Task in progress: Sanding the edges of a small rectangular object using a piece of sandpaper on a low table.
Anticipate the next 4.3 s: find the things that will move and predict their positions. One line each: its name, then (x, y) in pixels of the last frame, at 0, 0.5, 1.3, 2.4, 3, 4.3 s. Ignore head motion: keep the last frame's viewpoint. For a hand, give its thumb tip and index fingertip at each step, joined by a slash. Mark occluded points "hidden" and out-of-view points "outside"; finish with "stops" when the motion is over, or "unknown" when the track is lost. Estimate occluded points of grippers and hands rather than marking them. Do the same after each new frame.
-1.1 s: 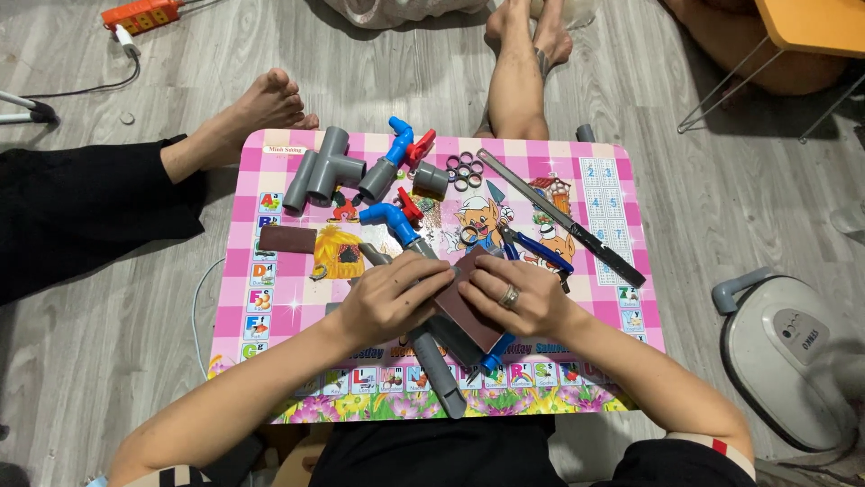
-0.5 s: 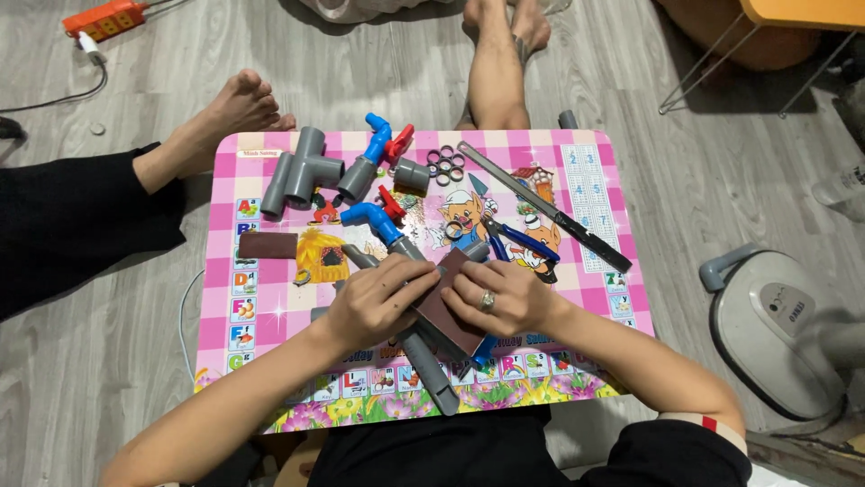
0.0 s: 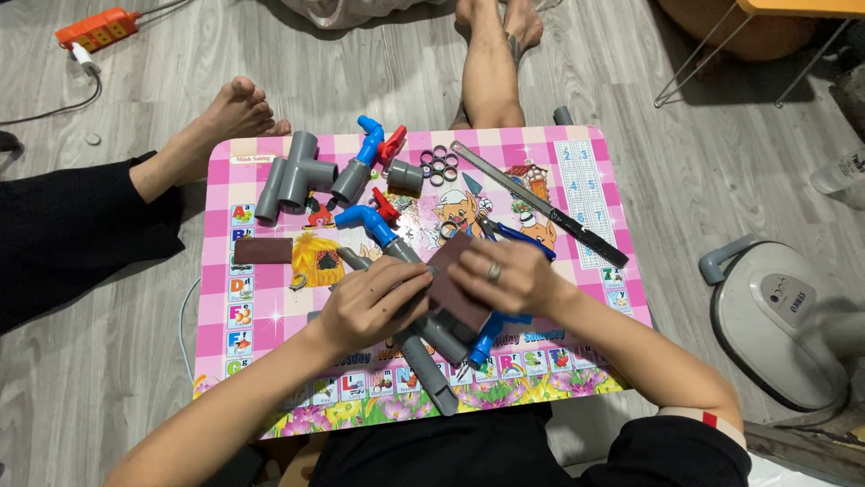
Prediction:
folded maroon sandpaper sheet: (458, 284) (451, 302) (457, 275) (454, 274) (453, 273) (436, 299)
left hand: (432, 291)/(432, 279) (423, 284)/(435, 273) (424, 284)/(432, 274) (422, 279)/(430, 270) (421, 277)/(427, 268) (418, 273)/(435, 265)
right hand: (458, 275)/(453, 272) (445, 299)/(441, 293) (458, 269)/(452, 267) (457, 267)/(452, 266) (454, 267)/(448, 262) (457, 290)/(432, 283)

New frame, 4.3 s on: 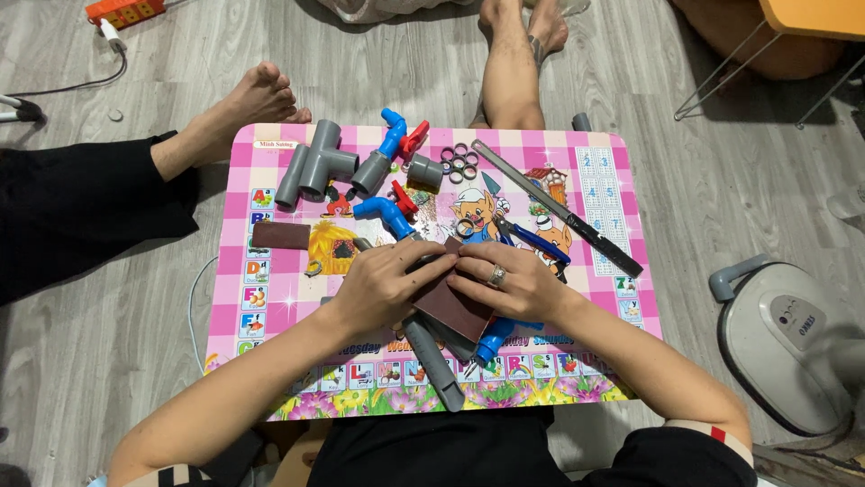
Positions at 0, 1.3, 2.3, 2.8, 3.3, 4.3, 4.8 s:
folded maroon sandpaper sheet: (454, 294) (456, 293) (465, 279) (461, 293) (469, 283) stops
right hand: (477, 286)/(451, 278) (474, 284)/(454, 277) (467, 274)/(461, 265) (469, 286)/(460, 277) (476, 273)/(465, 265) stops

